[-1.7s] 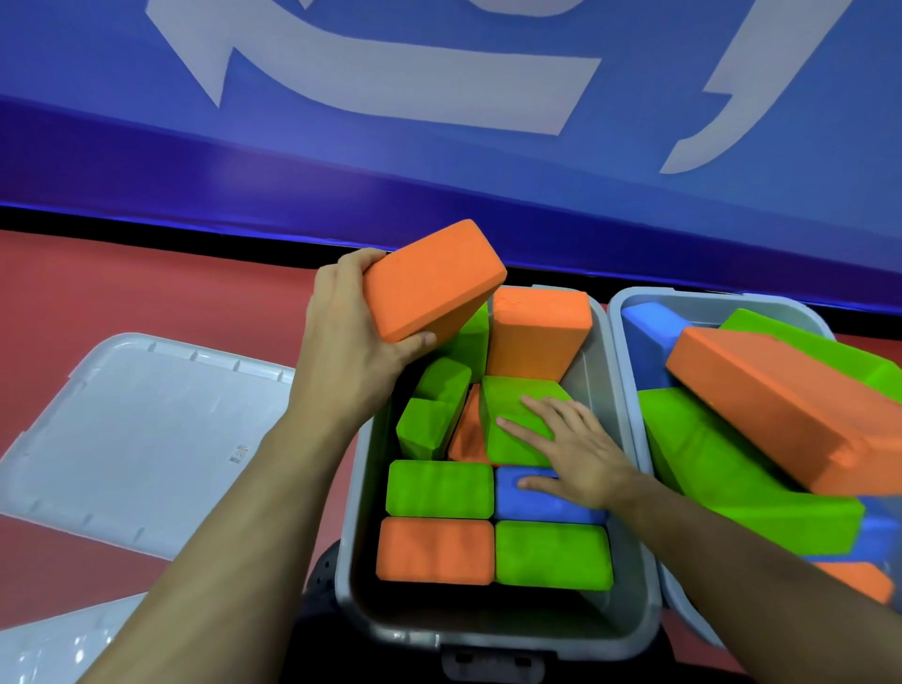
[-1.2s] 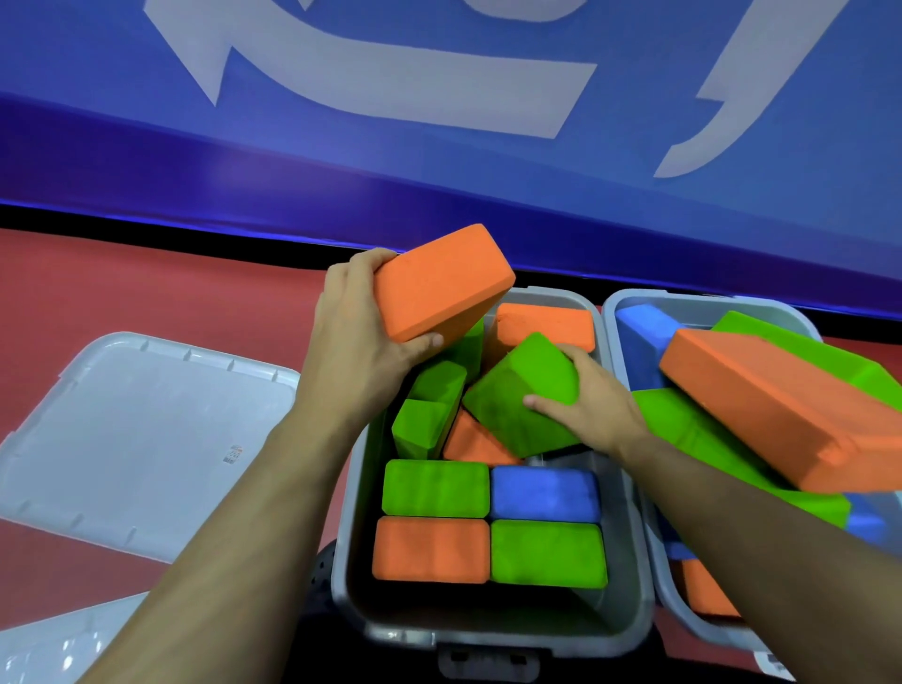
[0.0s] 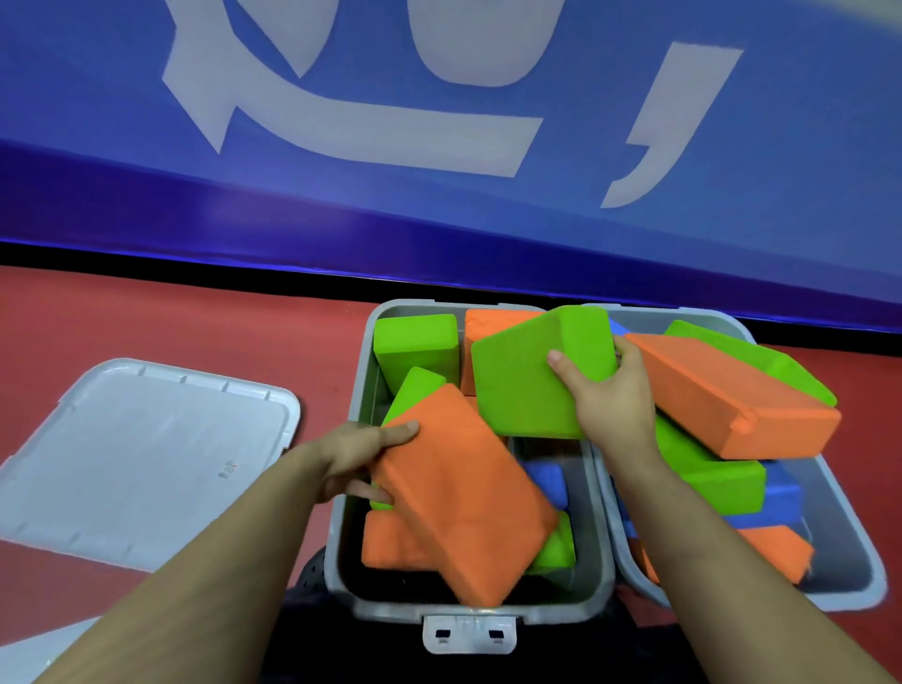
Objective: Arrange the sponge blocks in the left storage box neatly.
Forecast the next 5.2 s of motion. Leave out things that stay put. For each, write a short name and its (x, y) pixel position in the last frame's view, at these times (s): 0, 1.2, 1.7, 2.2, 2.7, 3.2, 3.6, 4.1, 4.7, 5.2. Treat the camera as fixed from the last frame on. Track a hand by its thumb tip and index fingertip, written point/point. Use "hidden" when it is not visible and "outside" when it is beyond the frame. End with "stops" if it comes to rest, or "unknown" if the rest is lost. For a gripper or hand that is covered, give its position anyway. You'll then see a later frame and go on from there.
orange sponge block: (465, 494) (494, 522) stops
green sponge block: (543, 374) (421, 528) (362, 465) (370, 452) stops
orange sponge block: (445, 424) (445, 424) (445, 424) (475, 421) (473, 421) (471, 420) (472, 421) (474, 417) (486, 436) (490, 430)
left hand: (423, 428)/(406, 456) (455, 439)/(424, 437) (377, 384)/(346, 403) (387, 391)/(326, 396) (414, 403)/(334, 352) stops
right hand: (547, 352)/(591, 339) (461, 430)/(455, 416) (510, 408)/(518, 417) (475, 433)/(500, 431) (467, 437)/(476, 444) (471, 437)/(476, 443) (470, 436)/(478, 443) (473, 426)/(477, 442) (500, 416)/(519, 425) (487, 452)/(480, 415)

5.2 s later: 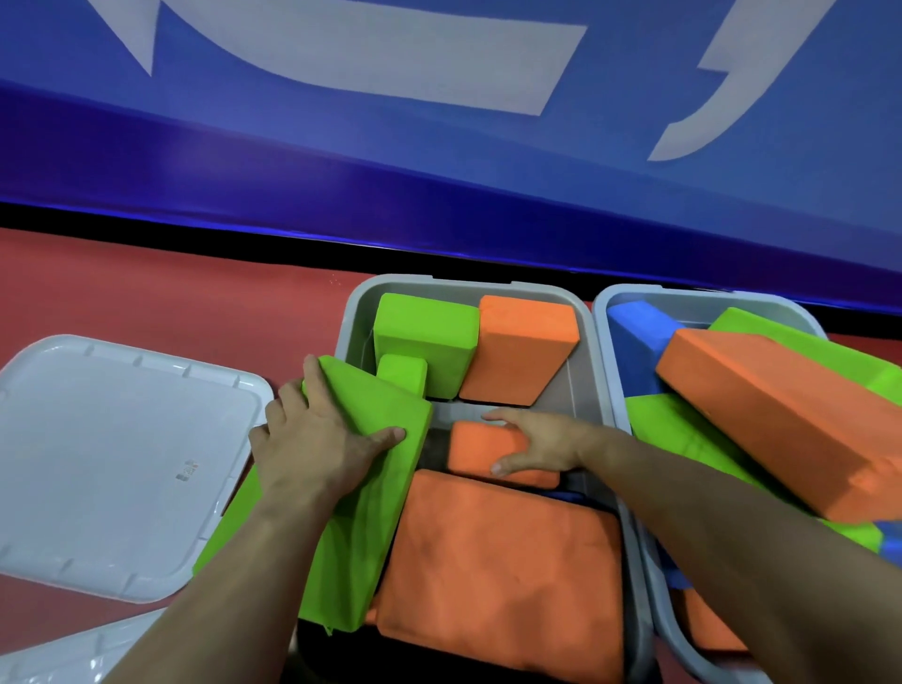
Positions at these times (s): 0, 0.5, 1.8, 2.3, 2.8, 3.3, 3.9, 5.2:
orange sponge block: (500, 571) (500, 571) (500, 571) (500, 571) (511, 570) (520, 408) (536, 334) (540, 405)
left hand: (404, 423)/(302, 353) (406, 423)/(304, 352) (409, 427)/(306, 352) (397, 422)/(309, 352) (344, 473)/(271, 419) (426, 321)/(438, 352) (476, 287)/(483, 290) (519, 398)/(480, 388)
right hand: (495, 473)/(486, 422) (487, 468)/(473, 407) (498, 468)/(492, 422) (484, 450)/(484, 419) (482, 561)/(496, 469) (541, 413)/(587, 322) (618, 294)/(587, 294) (581, 387)/(590, 351)

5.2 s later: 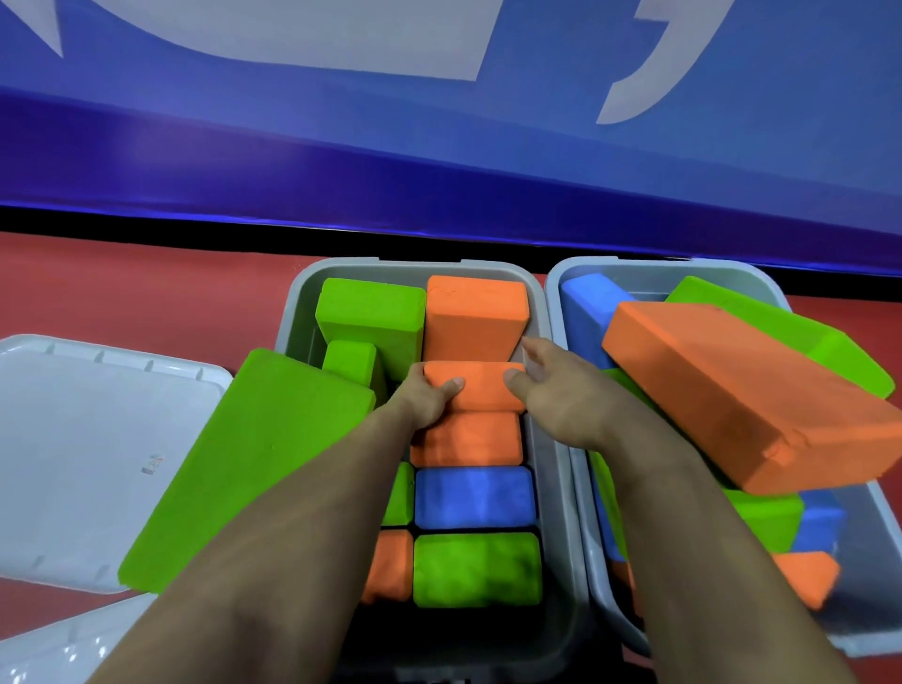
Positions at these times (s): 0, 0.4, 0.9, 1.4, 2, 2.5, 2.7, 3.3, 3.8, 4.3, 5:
orange sponge block: (475, 385) (469, 386) (465, 395) (345, 457) stops
green sponge block: (251, 458) (251, 458) (251, 458) (267, 489) (284, 465) (366, 556) (410, 526) (411, 529) stops
green sponge block: (352, 364) (352, 364) (352, 364) (352, 364) (352, 364) (352, 364) (348, 390) (358, 382) (370, 386) (371, 382) (374, 377)
left hand: (467, 378)/(434, 370) (454, 378)/(423, 367) (459, 376)/(400, 366) (281, 401)/(233, 366) (289, 420)/(292, 376) (357, 432)/(338, 394) (347, 393)/(305, 373) (369, 424)/(320, 395) (358, 422)/(330, 363) (354, 416)/(330, 351) (374, 404)/(330, 355)
right hand: (506, 366)/(523, 329) (512, 372)/(530, 336) (503, 375)/(519, 332) (411, 409)/(429, 350) (350, 430)/(391, 346) (405, 496)/(424, 442) (460, 479)/(472, 448) (408, 488)/(439, 423) (448, 506)/(474, 456) (399, 522)/(424, 460) (397, 521)/(424, 465)

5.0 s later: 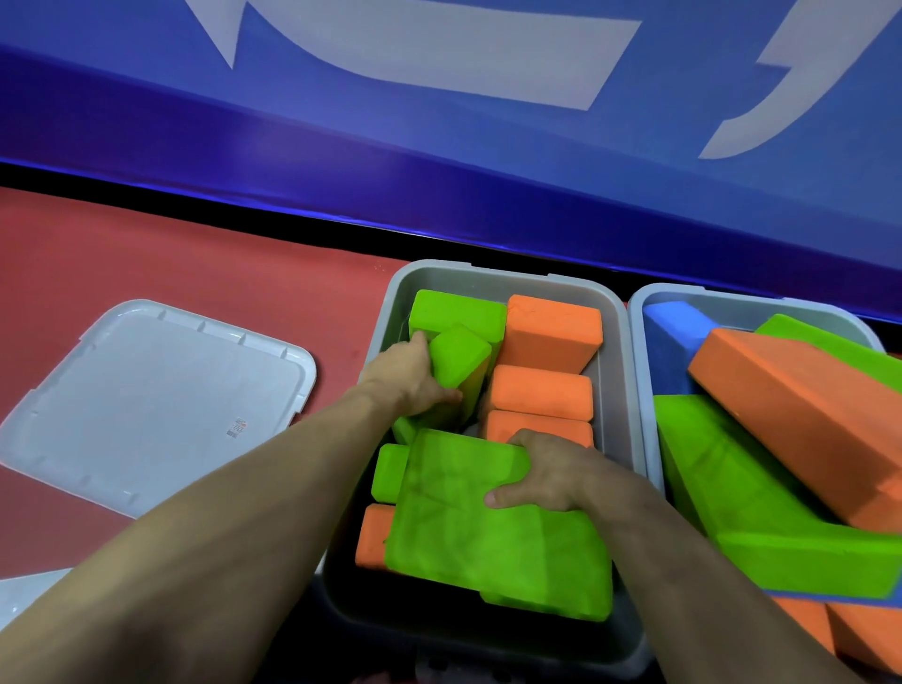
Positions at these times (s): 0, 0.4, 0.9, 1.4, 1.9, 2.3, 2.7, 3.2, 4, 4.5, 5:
green sponge block: (496, 522) (495, 551) (563, 440) (615, 346) (602, 352) (588, 348) (587, 338) (563, 335) (543, 310) (458, 340) (464, 343)
green sponge block: (454, 374) (444, 369) (417, 379) (435, 380) (452, 394) (444, 402) (444, 412) (437, 431) stops
left hand: (463, 396)/(422, 347) (449, 385)/(422, 310) (417, 402)/(415, 317) (414, 400)/(428, 310) (432, 416)/(465, 325) (417, 425)/(451, 349) (472, 431)/(453, 372) (465, 456)/(448, 402) (495, 332)/(456, 228) (462, 358)/(439, 262) (470, 362)/(457, 272)
right hand: (483, 505)/(501, 461) (477, 539)/(501, 461) (574, 428)/(589, 386) (605, 325)/(668, 323) (584, 327)/(652, 319) (578, 325)/(649, 317) (577, 318)/(649, 312) (554, 318)/(622, 304) (552, 343)/(602, 281) (524, 343)/(554, 268) (552, 306)/(557, 278)

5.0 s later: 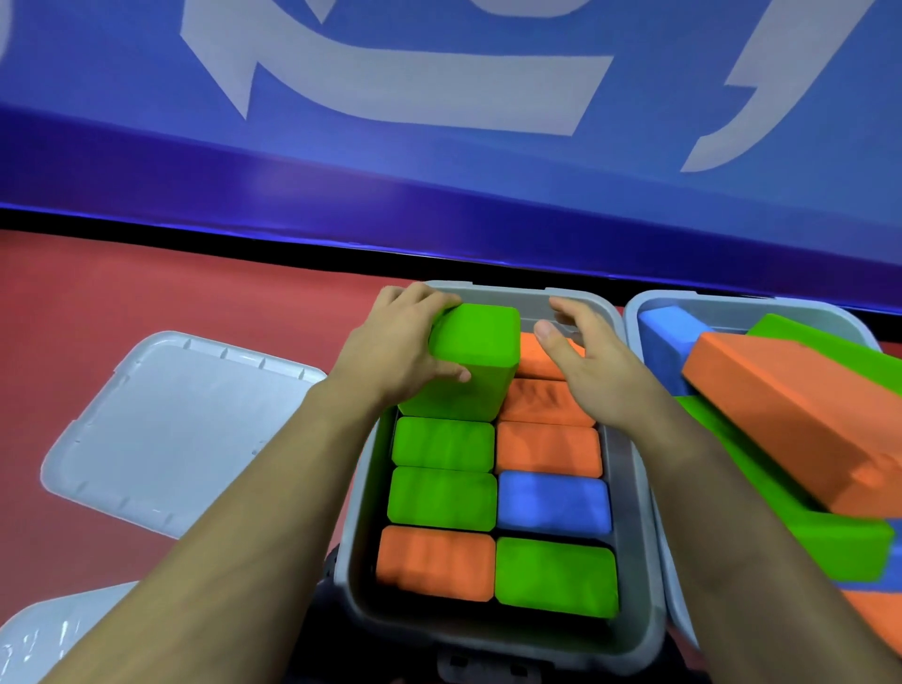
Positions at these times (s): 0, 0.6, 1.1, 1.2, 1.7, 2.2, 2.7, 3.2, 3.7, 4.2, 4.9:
green sponge block: (465, 360) (467, 371) (455, 388) stops
green sponge block: (460, 358) (460, 358) (460, 358) (460, 358) (460, 358) (460, 358) (463, 328) (468, 336) (464, 347) stops
left hand: (471, 376)/(456, 295) (474, 392)/(451, 328) (501, 394)/(459, 362) (491, 388)/(456, 363) (475, 384)/(455, 345) (476, 383)/(451, 343) (480, 361)/(459, 322) (478, 360)/(484, 314) (485, 358)/(479, 331) (486, 360)/(470, 329) (485, 356)/(471, 326)
right hand: (542, 323)/(547, 296) (532, 325)/(540, 310) (522, 370)/(526, 355) (507, 389)/(508, 373) (481, 406)/(512, 364) (487, 402)/(508, 376) (492, 403)/(511, 379) (494, 400)/(511, 376) (494, 401)/(519, 374) (511, 376)/(534, 356) (512, 354)/(522, 323)

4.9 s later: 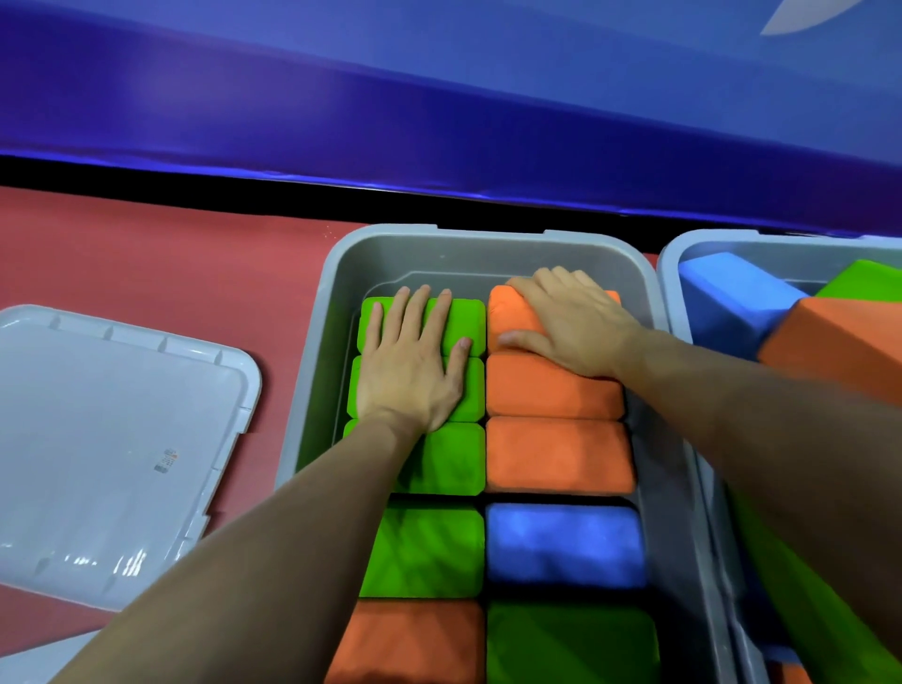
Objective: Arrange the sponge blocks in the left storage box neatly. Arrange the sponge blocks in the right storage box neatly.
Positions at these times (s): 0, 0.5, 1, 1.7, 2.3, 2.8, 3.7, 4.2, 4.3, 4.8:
orange sponge block: (552, 317) (553, 334) (548, 336) (555, 340) stops
gray storage box: (490, 458) (490, 458) (490, 458) (490, 458) (490, 458) (490, 458) (490, 458) (490, 458) (490, 458) (384, 433)
blue-gray storage box: (812, 437) (812, 437) (812, 437) (812, 437) (812, 437) (812, 437) (812, 437) (810, 450) (808, 447) (759, 446)
left hand: (462, 337)/(439, 291) (465, 338)/(442, 295) (459, 348)/(436, 305) (471, 418)/(449, 353) (475, 454)/(450, 382) (476, 506)/(456, 433) outside outside outside outside/(558, 612)
right hand: (501, 333)/(513, 284) (498, 342)/(510, 303) (491, 340)/(512, 305) (498, 420)/(524, 362) (511, 458)/(537, 396) (503, 528)/(519, 460) outside outside/(741, 647) (746, 683)/(716, 649) (586, 649)/(572, 608)

